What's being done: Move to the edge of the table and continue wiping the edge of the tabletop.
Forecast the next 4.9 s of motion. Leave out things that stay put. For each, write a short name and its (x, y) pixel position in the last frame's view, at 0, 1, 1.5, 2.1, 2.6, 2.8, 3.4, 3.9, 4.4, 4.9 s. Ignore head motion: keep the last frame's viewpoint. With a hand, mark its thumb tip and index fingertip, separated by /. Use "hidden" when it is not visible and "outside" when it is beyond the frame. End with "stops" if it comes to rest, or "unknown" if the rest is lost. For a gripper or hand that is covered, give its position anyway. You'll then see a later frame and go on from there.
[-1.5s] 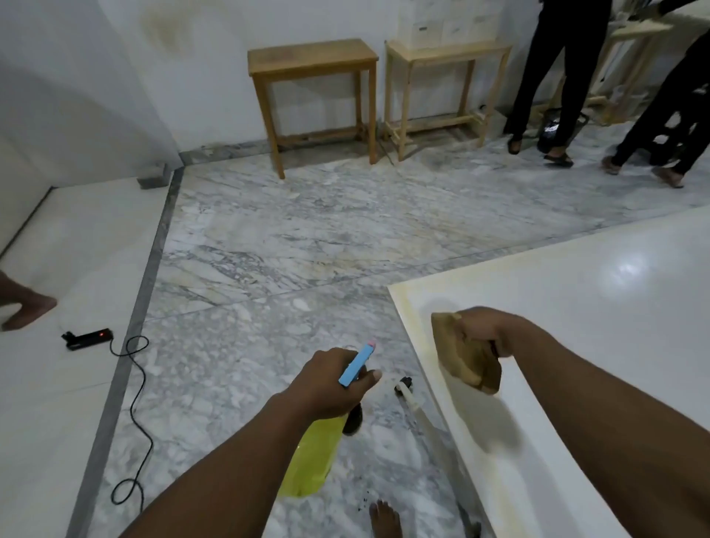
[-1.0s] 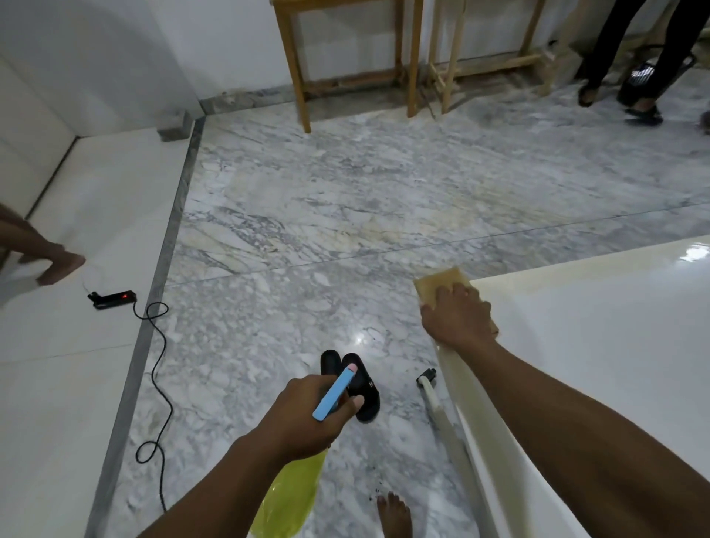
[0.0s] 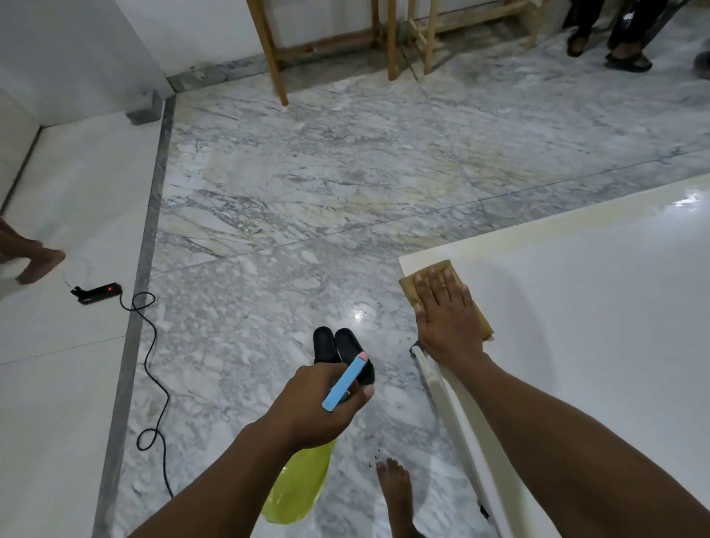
yellow spray bottle with blue nozzle: (308, 458) outside outside outside outside (262, 498) (259, 365) (225, 466) (258, 503) (268, 429)
folded tan cloth: (445, 302) outside outside outside (469, 525) (470, 372) (419, 280) (444, 330) (433, 330) (405, 259)
left hand: (372, 384)/(342, 399) outside outside outside (380, 530)/(340, 532) (350, 421)/(318, 431) (319, 310)/(299, 321) (299, 397)/(271, 410) (321, 447)/(302, 452) (324, 373)/(309, 383)
right hand: (423, 306)/(425, 278) outside/(515, 528) outside outside (493, 467)/(478, 502) (470, 333)/(463, 350) (398, 300)/(397, 269) (409, 355)/(413, 320) (419, 349)/(406, 323) (394, 280)/(402, 262)

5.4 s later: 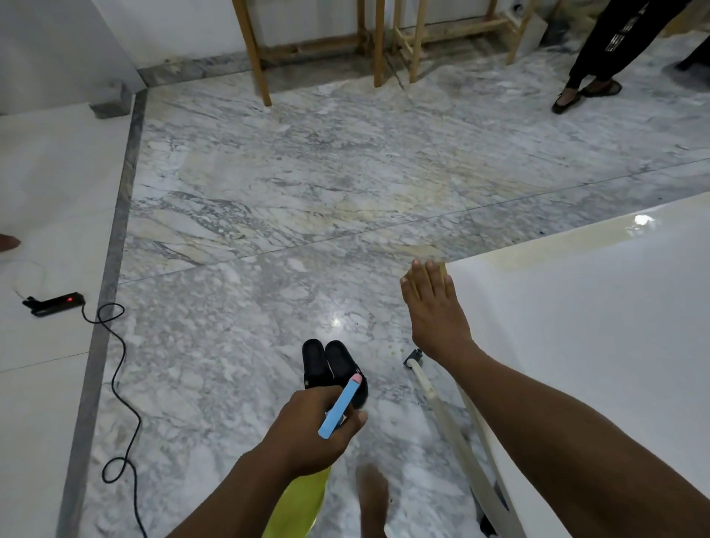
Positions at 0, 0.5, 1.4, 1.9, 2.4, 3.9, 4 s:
yellow spray bottle with blue nozzle: (305, 480) outside outside outside outside outside outside
folded tan cloth: (430, 280) (479, 388) outside outside outside outside outside
left hand: (365, 411)/(343, 422) outside outside outside outside outside outside
right hand: (424, 313)/(410, 275) (466, 426)/(455, 380) outside outside outside outside outside

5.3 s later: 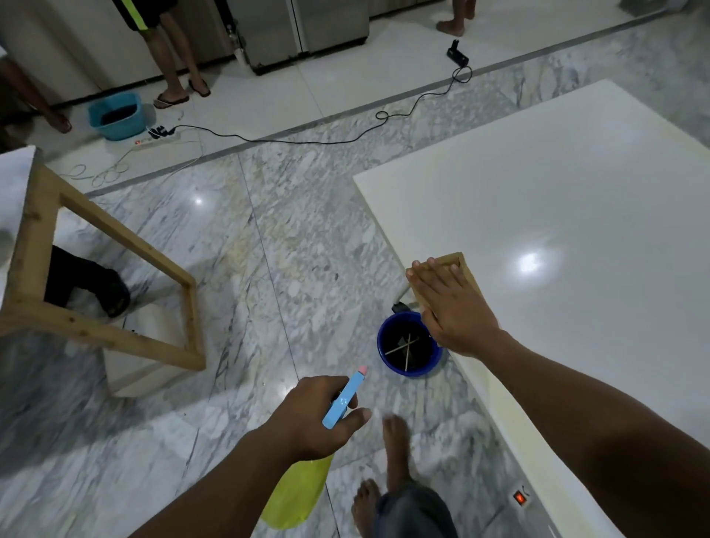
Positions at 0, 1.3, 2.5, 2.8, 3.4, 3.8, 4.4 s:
yellow spray bottle with blue nozzle: (305, 469) outside hidden hidden hidden hidden outside
folded tan cloth: (446, 288) outside outside outside hidden hidden outside
left hand: (370, 406)/(347, 411) outside unknown
right hand: (426, 307)/(415, 271) outside outside outside unknown

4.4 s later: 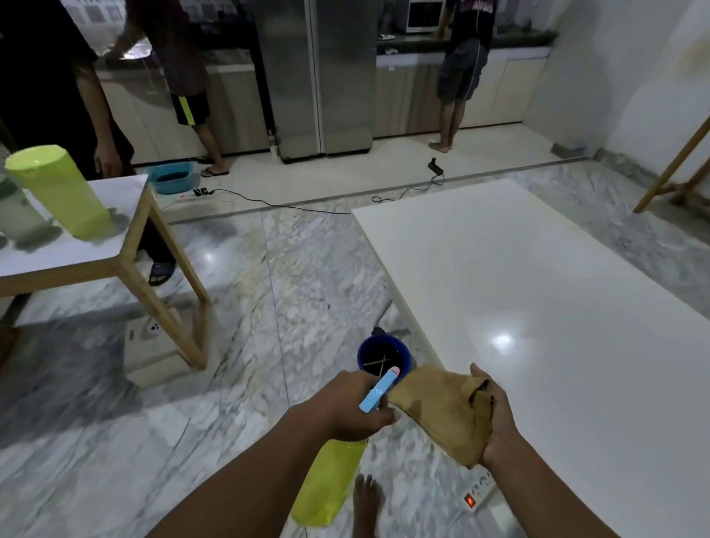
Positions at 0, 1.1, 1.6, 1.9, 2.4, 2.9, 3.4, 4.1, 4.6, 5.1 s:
yellow spray bottle with blue nozzle: (337, 460) (284, 262) (294, 267) (317, 298) (355, 386) outside outside hidden outside outside
folded tan cloth: (444, 410) (356, 215) (368, 233) (384, 259) (432, 334) (508, 459) outside outside hidden outside
left hand: (397, 412)/(379, 413) (314, 246)/(305, 251) (326, 250)/(317, 255) (351, 275)/(340, 280) (399, 355)/(383, 358) outside outside unknown
right hand: (469, 367)/(434, 381) (346, 228)/(347, 218) (361, 251)/(356, 227) (374, 277)/(369, 250) (426, 358)/(415, 327) (510, 491)/(487, 449) outside outside unknown

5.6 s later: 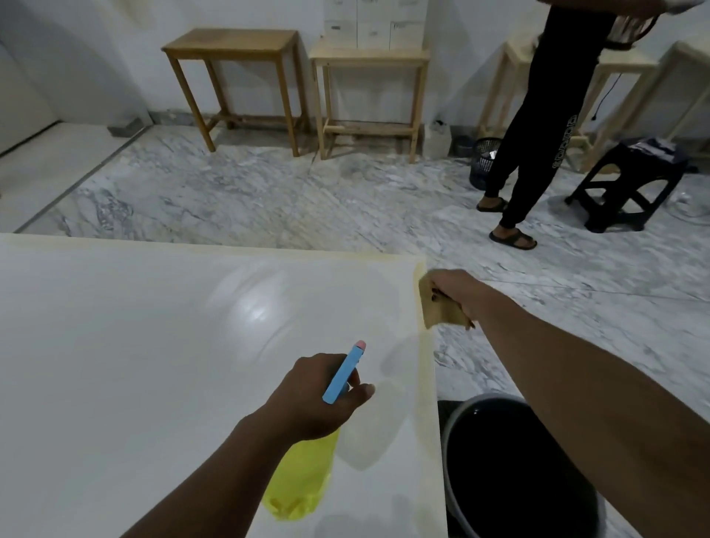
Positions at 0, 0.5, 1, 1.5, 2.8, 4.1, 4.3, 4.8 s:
yellow spray bottle with blue nozzle: (309, 455) (360, 327) (364, 346) (323, 518) outside (379, 358) (379, 380) outside
folded tan cloth: (442, 304) (416, 268) (419, 288) (424, 397) outside (414, 283) (414, 303) (420, 418)
left hand: (374, 383)/(351, 390) (395, 282)/(382, 287) (404, 299)/(388, 305) (385, 442)/(365, 443) outside (419, 311)/(407, 315) (421, 330)/(409, 332) (422, 479)/(406, 488)
right hand: (432, 283)/(432, 291) (398, 260)/(409, 249) (402, 287)/(413, 269) (402, 402)/(416, 373) outside (412, 279)/(415, 263) (414, 297)/(417, 280) (420, 416)/(423, 389)

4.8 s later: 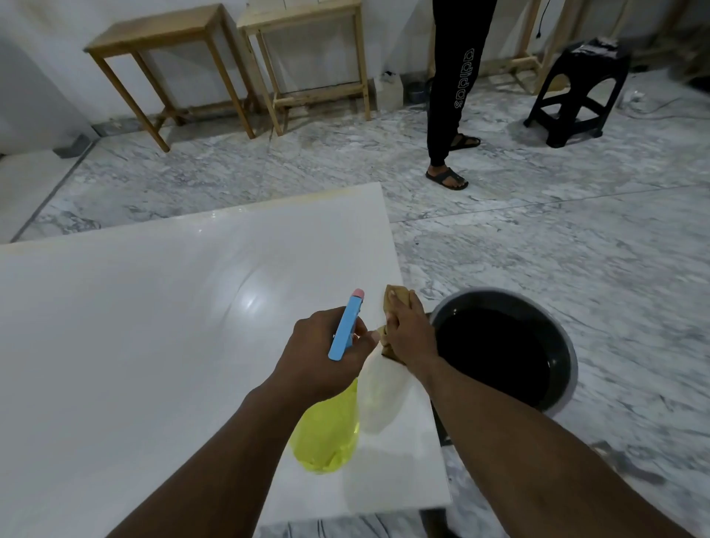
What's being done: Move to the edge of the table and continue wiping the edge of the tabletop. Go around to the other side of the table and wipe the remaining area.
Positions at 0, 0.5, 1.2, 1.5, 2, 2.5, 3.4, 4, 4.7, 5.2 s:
yellow spray bottle with blue nozzle: (331, 409) outside outside outside outside outside outside outside (559, 253) (583, 161)
folded tan cloth: (394, 317) (430, 483) (358, 439) (295, 296) (196, 446) outside outside outside (677, 134) (642, 50)
left hand: (377, 331)/(363, 340) outside outside (182, 468)/(164, 489) (113, 502)/(91, 531) outside outside (672, 418)/(601, 431) (580, 169)/(569, 178) (580, 93)/(566, 111)
right hand: (392, 314)/(393, 292) (427, 484)/(422, 447) (348, 409)/(348, 417) (300, 302)/(277, 278) (177, 494)/(161, 462) outside outside outside (681, 80)/(673, 106) (645, 7)/(625, 38)

